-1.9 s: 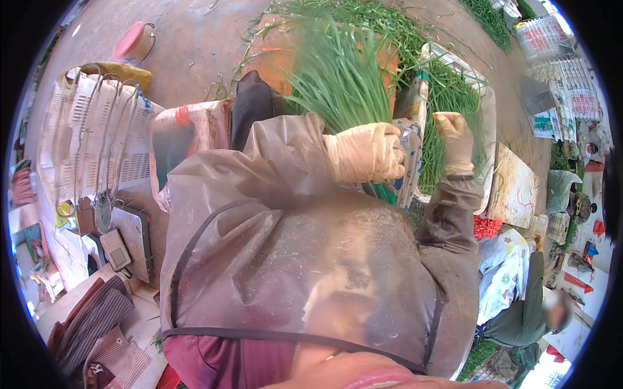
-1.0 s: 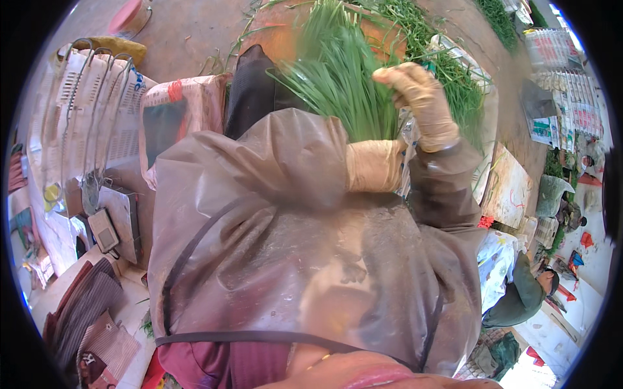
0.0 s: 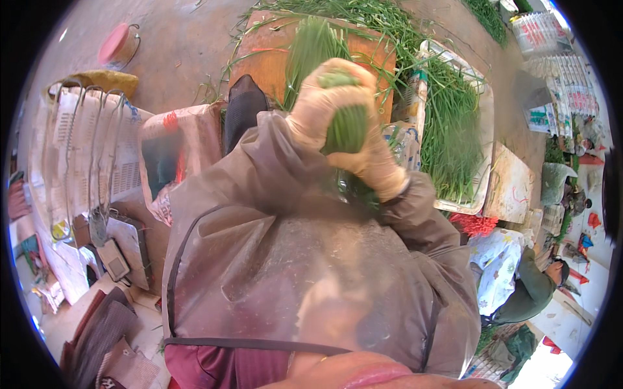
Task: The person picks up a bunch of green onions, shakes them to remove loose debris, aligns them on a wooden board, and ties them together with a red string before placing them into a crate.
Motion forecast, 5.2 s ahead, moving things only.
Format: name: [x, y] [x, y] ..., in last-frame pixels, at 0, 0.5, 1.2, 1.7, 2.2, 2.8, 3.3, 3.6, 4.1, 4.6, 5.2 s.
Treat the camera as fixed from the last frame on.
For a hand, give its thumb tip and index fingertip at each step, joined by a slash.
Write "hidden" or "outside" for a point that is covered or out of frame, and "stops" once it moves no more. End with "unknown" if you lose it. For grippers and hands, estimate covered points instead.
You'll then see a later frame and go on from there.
large bunch of green onions: [346, 122] [329, 83] [329, 88] [321, 85] [310, 90] [309, 91] [311, 92] [306, 92] stops
red string: hidden [354, 62] [354, 62] [354, 62] [354, 62] [354, 62] [354, 62] [354, 62] [279, 50] [352, 63] [348, 57]
left hand: [364, 92]/[363, 77] [317, 46]/[284, 42] [330, 65]/[286, 47] [331, 88]/[294, 66] [280, 56]/[282, 50] [287, 53]/[289, 46] [267, 39]/[264, 28] [276, 57]/[274, 50] [249, 43]/[252, 36] [280, 55]/[275, 50] [265, 63]/[265, 61]
right hand: [327, 157]/[352, 85] [332, 57]/[338, 53] [346, 58]/[352, 60] [309, 63]/[346, 62] [302, 64]/[343, 55] stops

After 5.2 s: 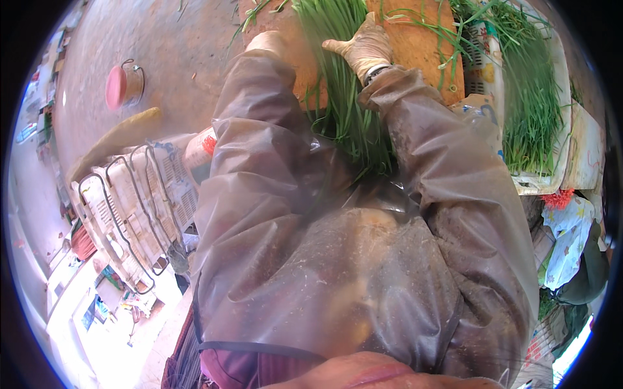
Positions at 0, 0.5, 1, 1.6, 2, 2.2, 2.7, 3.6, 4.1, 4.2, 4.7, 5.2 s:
large bunch of green onions: [345, 80] [340, 76] [342, 71] [366, 72] [366, 69] [367, 68] [355, 71] [351, 73] [352, 74] [354, 74] [355, 71] [358, 71]
red string: [385, 23] [378, 22] [338, 4] [372, 24] [371, 22] [369, 22] [353, 18] [355, 13] stops
left hand: [281, 48]/[280, 45] [287, 33]/[291, 33] [332, 22]/[332, 15] [365, 25]/[363, 23] [366, 24]/[363, 21] [365, 20]/[364, 17] [343, 18]/[339, 15] [348, 13]/[344, 11] [348, 14]/[347, 11] [349, 13]/[347, 11] [353, 13]/[349, 11] [357, 20]/[350, 8]
right hand: [327, 45]/[376, 16] [326, 45]/[376, 16] [322, 50]/[372, 14] [392, 31]/[380, 24] [378, 24]/[374, 19] [370, 24]/[368, 17] [356, 10]/[352, 12] [356, 13]/[356, 15] [351, 16]/[356, 18] [352, 15]/[356, 17] [354, 17]/[355, 18] [357, 9]/[357, 12]

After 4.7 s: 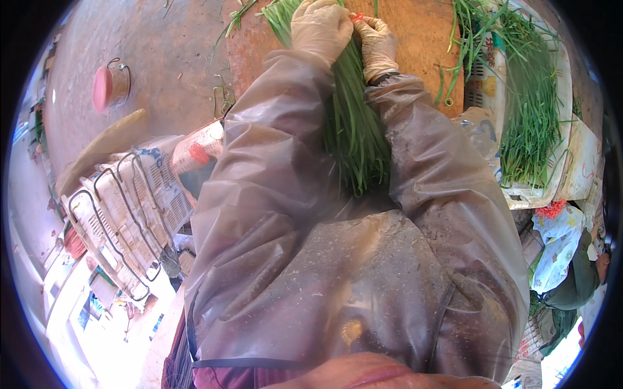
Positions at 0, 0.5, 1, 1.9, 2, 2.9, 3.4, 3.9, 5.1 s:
large bunch of green onions: [350, 84] [354, 81] [351, 80] [351, 80] [351, 79] [473, 63] [479, 74] [340, 82] [331, 81]
red string: [356, 17] [356, 17] [345, 10] [337, 18] [329, 23] [358, 52] [344, 25] [395, 71] [384, 68]
left hand: [353, 18]/[348, 17] [357, 25]/[350, 11] [357, 34]/[340, 12] [310, 39]/[298, 27] [318, 43]/[306, 37] [387, 42]/[443, 43] [420, 51]/[438, 37] [325, 87]/[333, 45] [367, 97]/[331, 35]
right hand: [353, 20]/[354, 20] [358, 12]/[357, 16] outside outside/[360, 4] [347, 52]/[364, 43] [458, 65]/[458, 60] [451, 26]/[440, 7] [318, 114]/[315, 126] [395, 4]/[383, 2]

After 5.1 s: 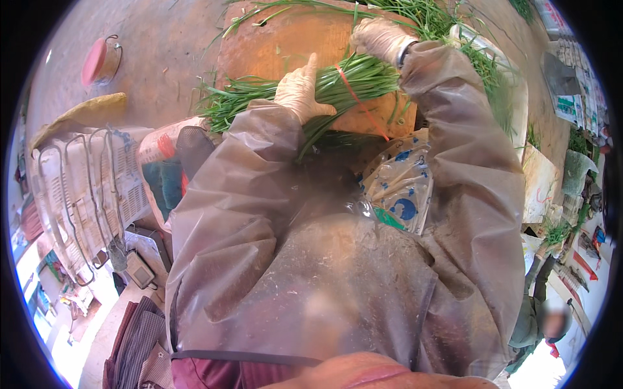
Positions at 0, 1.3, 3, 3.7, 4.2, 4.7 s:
large bunch of green onions: [302, 92] [296, 82] [383, 82] [388, 107] [385, 159] [544, 263]
red string: [349, 88] [333, 71] [358, 181] [347, 156] [328, 208] [485, 272]
left hand: [330, 111]/[311, 54] [335, 82]/[316, 55] [350, 102]/[369, 83] [323, 128]/[302, 71] [344, 121]/[336, 88] [513, 258]/[540, 239]
right hand: [371, 36]/[361, 33] [338, 86]/[338, 82] [409, 116]/[412, 89] [371, 164]/[351, 140] [383, 210]/[379, 174] [548, 273]/[563, 263]

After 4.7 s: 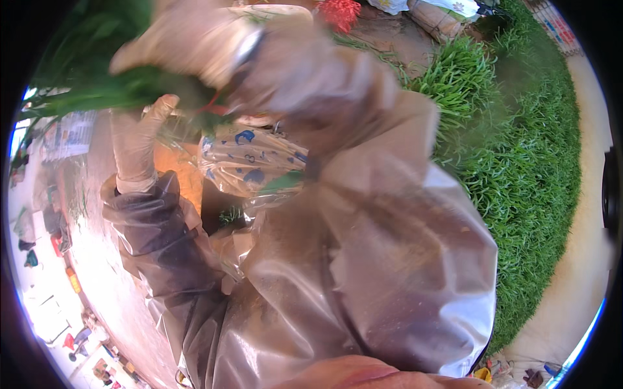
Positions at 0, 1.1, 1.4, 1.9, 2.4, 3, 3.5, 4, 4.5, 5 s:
large bunch of green onions: [127, 83] [437, 69] hidden hidden hidden hidden hidden hidden hidden hidden
smaller bunch of green onions: hidden hidden hidden hidden hidden hidden hidden hidden [212, 84] [176, 94]
handful of loose green leaves: hidden hidden hidden hidden hidden [192, 87] [164, 151] [163, 138] hidden hidden
left hand: [163, 102]/[142, 76] [163, 231]/[162, 226] [172, 214]/[170, 209] [202, 193]/[195, 185] [202, 190]/[194, 182] [174, 150]/[146, 139] [131, 155]/[127, 154] [136, 160]/[123, 162] [159, 126]/[154, 118] [164, 87]/[154, 92]
right hand: [128, 64]/[141, 15] [442, 54]/[453, 53] [368, 7]/[366, 2] [290, 81]/[297, 67] [210, 75]/[208, 64] [186, 102]/[184, 102] [127, 142]/[125, 134] [191, 96]/[190, 69] [198, 94]/[197, 72] [203, 105]/[185, 85]

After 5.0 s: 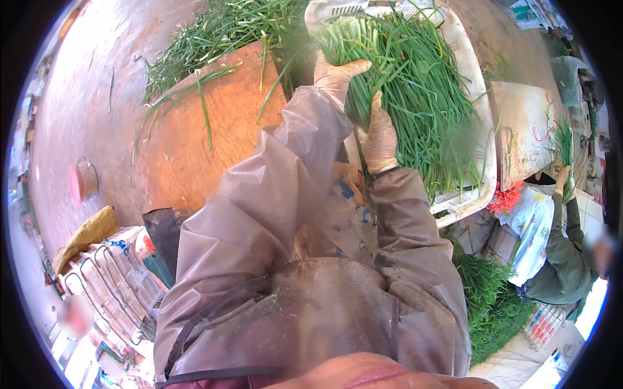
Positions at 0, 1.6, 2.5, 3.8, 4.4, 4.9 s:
smaller bunch of green onions: [360, 83] [211, 208] [201, 225] [184, 300] [177, 296] [172, 302]
left hand: [369, 65]/[350, 41] [193, 208]/[168, 142] [209, 244]/[224, 221] [190, 327]/[216, 301] [184, 324]/[213, 310] [182, 328]/[206, 315]
right hand: [357, 126]/[377, 92] [101, 206]/[57, 171] [209, 207]/[209, 164] [194, 155]/[183, 142] [165, 191]/[146, 176] [144, 235]/[130, 219]

